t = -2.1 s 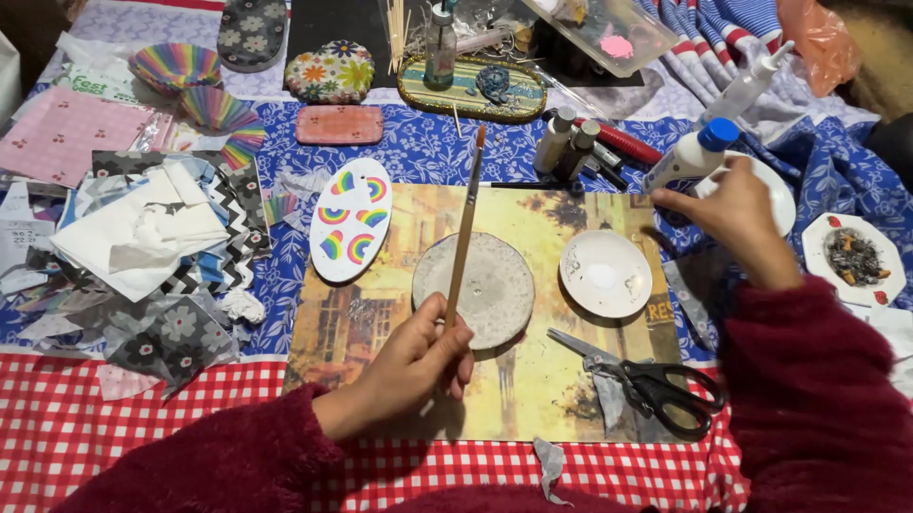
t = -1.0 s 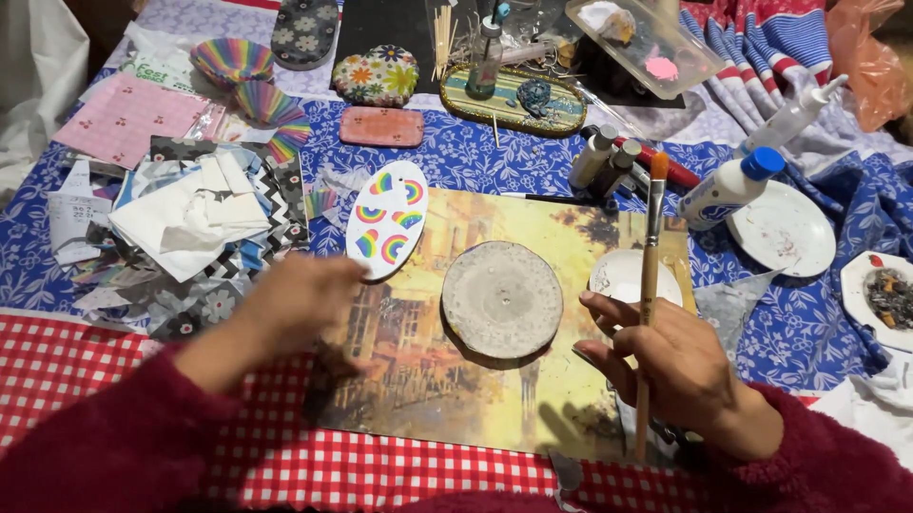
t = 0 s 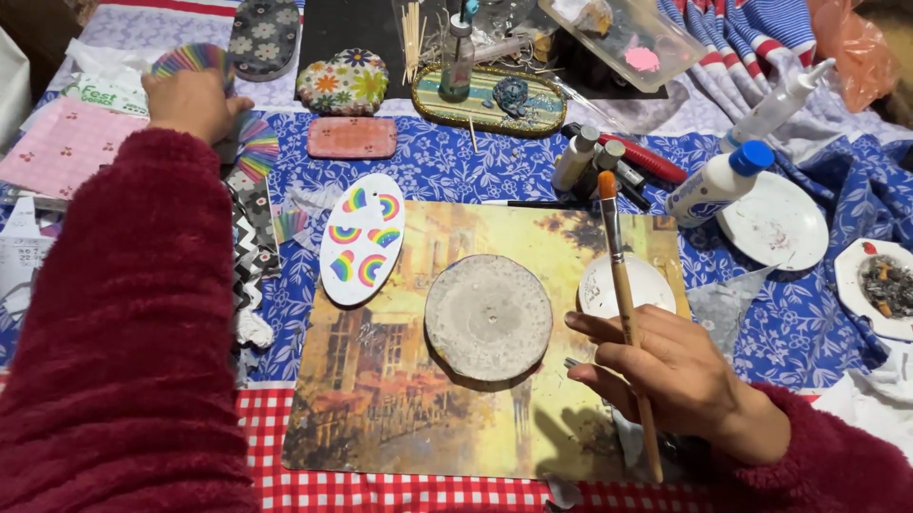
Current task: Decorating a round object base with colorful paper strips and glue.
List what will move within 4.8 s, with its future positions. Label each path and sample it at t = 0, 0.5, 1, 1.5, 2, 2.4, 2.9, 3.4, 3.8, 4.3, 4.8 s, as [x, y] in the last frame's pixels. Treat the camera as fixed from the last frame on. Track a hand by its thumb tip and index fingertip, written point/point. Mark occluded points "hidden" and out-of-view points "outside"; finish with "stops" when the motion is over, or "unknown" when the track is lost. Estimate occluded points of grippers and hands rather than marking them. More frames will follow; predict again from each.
wooden-handled paintbrush: [628, 316] [642, 321] [661, 282] [597, 292] [598, 292] [595, 283] [601, 297] [610, 306] [632, 276] [612, 282] [604, 262]
round rainbow cupcake liner: [193, 63] [203, 48] [482, 303] [516, 350] [513, 337] [527, 365] [533, 377] [532, 343] [542, 325] [534, 318] [510, 318]
left hand: [250, 104]/[215, 93] [201, 62]/[187, 49] [438, 255]/[465, 229] [490, 295]/[479, 289] [464, 273]/[466, 277] [509, 334]/[516, 323] [506, 328]/[499, 328] [506, 323]/[509, 313] [488, 305]/[497, 313] [496, 307]/[499, 296] [478, 314]/[443, 269]
right hand: [572, 372]/[602, 353] [581, 377]/[610, 356] [621, 313]/[592, 227] [538, 287]/[558, 284] [549, 278]/[567, 285] [544, 290]/[552, 281] [551, 295]/[559, 310] [574, 285]/[573, 302] [574, 273]/[582, 287] [572, 261]/[577, 278] [545, 268]/[576, 265]

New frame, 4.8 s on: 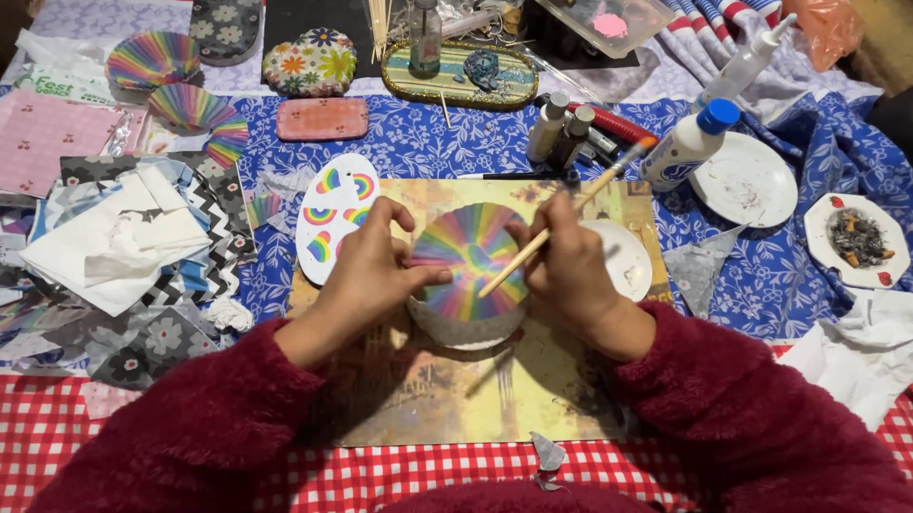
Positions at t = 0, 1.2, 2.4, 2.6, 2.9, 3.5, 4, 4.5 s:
wooden-handled paintbrush: [566, 218] [551, 223] [528, 247] [527, 247] [526, 248] [526, 249] [527, 248] [557, 209]
round rainbow cupcake liner: [471, 261] [472, 278] [463, 286] stops
left hand: [449, 274]/[414, 234] [494, 329]/[504, 272] [504, 365]/[505, 294] [504, 369]/[505, 294] [504, 370]/[504, 294] [504, 368]/[503, 294] [505, 356]/[502, 293] [457, 270]/[434, 213]
right hand: [511, 228]/[540, 223] [519, 256]/[530, 236] [526, 289]/[515, 264] [524, 289]/[516, 264] [525, 288]/[510, 259] [526, 289]/[510, 260] [527, 288]/[511, 260] [537, 249]/[531, 222]

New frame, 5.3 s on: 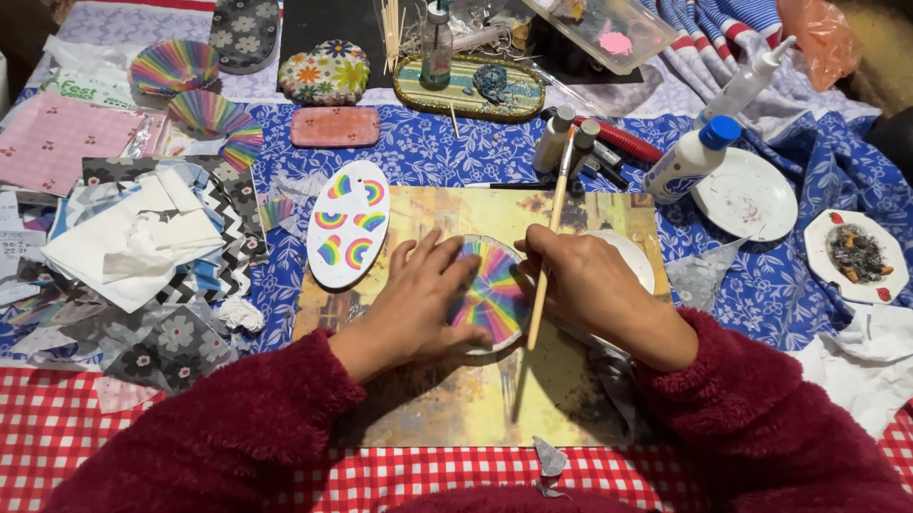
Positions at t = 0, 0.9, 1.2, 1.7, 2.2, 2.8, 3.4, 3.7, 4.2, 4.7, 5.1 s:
wooden-handled paintbrush: [553, 235] [562, 218] [561, 220] [563, 218] [559, 220] [562, 238] [592, 219] [595, 205] [575, 220] [584, 221] [585, 228]
round rainbow cupcake liner: [482, 292] [433, 193] [427, 205] stops
rainbow paper ring with cut-out centre: [220, 123] [220, 123] [220, 123] [223, 124] [225, 126] [469, 308] [519, 287] [513, 279] [507, 294] stops
left hand: [486, 337]/[475, 261] [432, 193]/[423, 186] [368, 163]/[364, 145] [201, 115]/[169, 88] [183, 104]/[178, 90] [452, 258]/[441, 246] [474, 300]/[461, 281] [463, 277]/[474, 287] [468, 307]/[489, 253] [481, 314]/[500, 261] [483, 327]/[500, 228]
right hand: [521, 276]/[531, 254] [506, 253]/[531, 235] [506, 255]/[535, 242] [506, 255]/[536, 244] [505, 256]/[530, 245] [496, 297]/[506, 236] [533, 242]/[541, 223] [534, 239]/[541, 221] [516, 255]/[525, 222] [524, 245]/[535, 230] [527, 238]/[539, 229]

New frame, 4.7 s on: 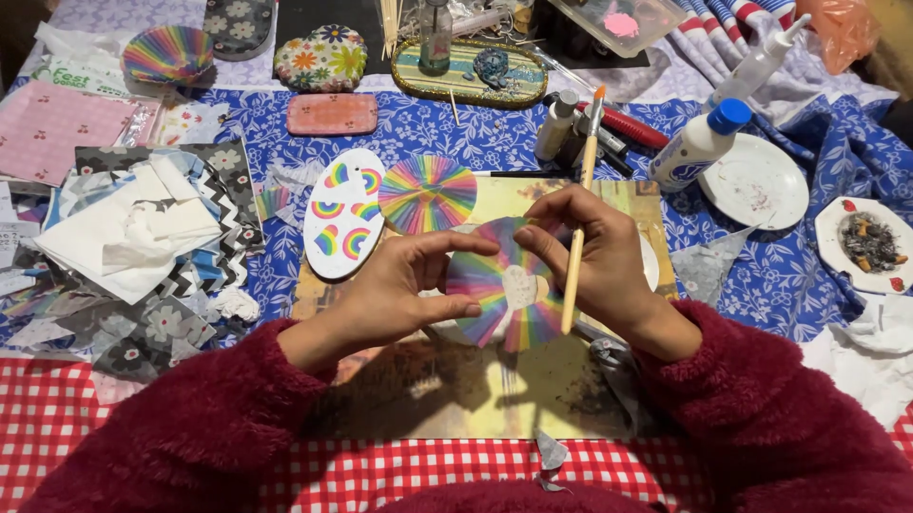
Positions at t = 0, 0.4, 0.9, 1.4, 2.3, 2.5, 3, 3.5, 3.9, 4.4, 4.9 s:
wooden-handled paintbrush: [582, 211] [583, 217] [549, 207] [524, 228] [521, 226] [522, 224] [525, 221] [534, 220] [526, 223] stops
rainbow paper ring with cut-out centre: [506, 284] [503, 282] [475, 277] [458, 284] [462, 285] stops
left hand: [477, 305]/[496, 252] [478, 317]/[496, 218] [448, 287]/[433, 234] [431, 283]/[404, 232] [427, 300]/[437, 252] [498, 335]/[457, 262] [502, 335]/[454, 251] [503, 336]/[462, 247] [499, 332]/[463, 240] [500, 327]/[470, 237] [499, 326]/[444, 246]
right hand: [521, 235]/[532, 220] [524, 228]/[536, 219] [499, 244]/[506, 221] [490, 270]/[486, 245] [479, 272]/[478, 244] [480, 268]/[478, 238] [482, 260]/[484, 235] [494, 254]/[500, 235] [495, 261]/[493, 236] [501, 269]/[492, 244] [500, 269]/[493, 246]

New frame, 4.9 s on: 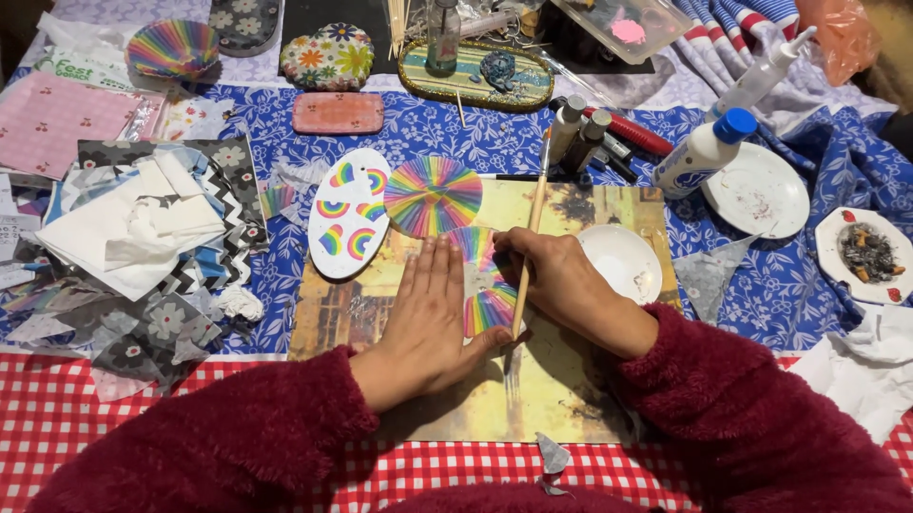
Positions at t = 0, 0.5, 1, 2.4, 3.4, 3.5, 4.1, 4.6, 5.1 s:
wooden-handled paintbrush: [532, 231] [531, 231] [530, 235] [530, 241] [528, 242] [532, 241] [661, 221] [763, 246] [685, 255]
rainbow paper ring with cut-out centre: [478, 284] [470, 283] [470, 284] [472, 287] [470, 288] [472, 288] [485, 270] [410, 277] [431, 288]
left hand: [505, 329]/[450, 246] [505, 389]/[431, 294] [467, 338]/[421, 264] [440, 314]/[442, 252] [443, 317]/[444, 246] [444, 314]/[443, 242] [452, 282]/[461, 261] [384, 298]/[392, 272] [414, 312]/[415, 267]
right hand: [506, 271]/[501, 248] [506, 272]/[500, 249] [504, 273]/[498, 247] [504, 283]/[496, 252] [505, 278]/[497, 257] [501, 275]/[495, 248] [612, 253]/[596, 201] [735, 240]/[719, 242] [690, 242]/[673, 264]

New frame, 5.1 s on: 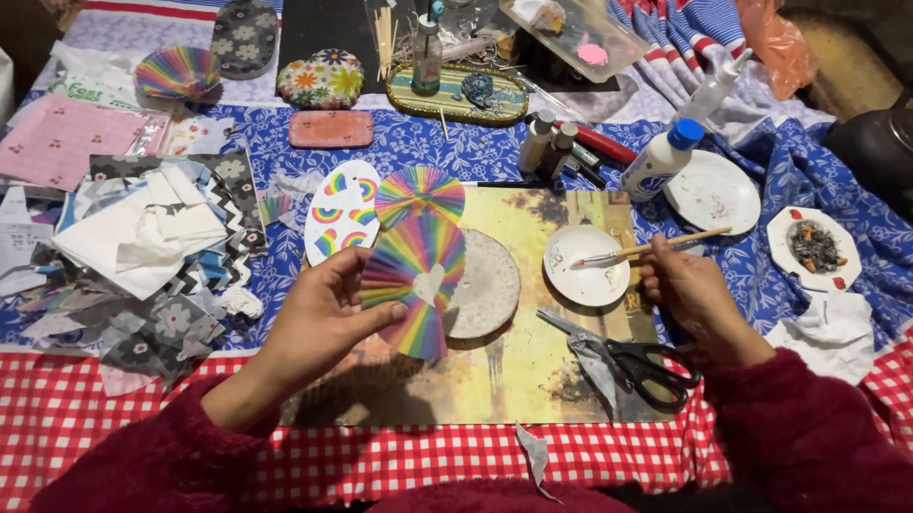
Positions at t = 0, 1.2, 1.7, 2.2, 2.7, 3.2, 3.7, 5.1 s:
rainbow paper ring with cut-out centre: [415, 285] [348, 198] [322, 198] [291, 197] [255, 197] [182, 197] [76, 208] [150, 208]
small rainbow paper scrap: [275, 208] [275, 208] [275, 208] [275, 208] [275, 208] [275, 208] [275, 208] [478, 196]
black-handled scissors: [622, 356] [619, 357] [603, 361] stops
left hand: [400, 308]/[400, 266] [319, 242]/[313, 211] unknown
right hand: [659, 240]/[645, 263] [658, 396]/[654, 361] [595, 424]/[559, 394] [529, 476]/[501, 455] [541, 232]/[524, 219] [513, 242]/[501, 236] [328, 204]/[329, 206] [494, 194]/[498, 192]

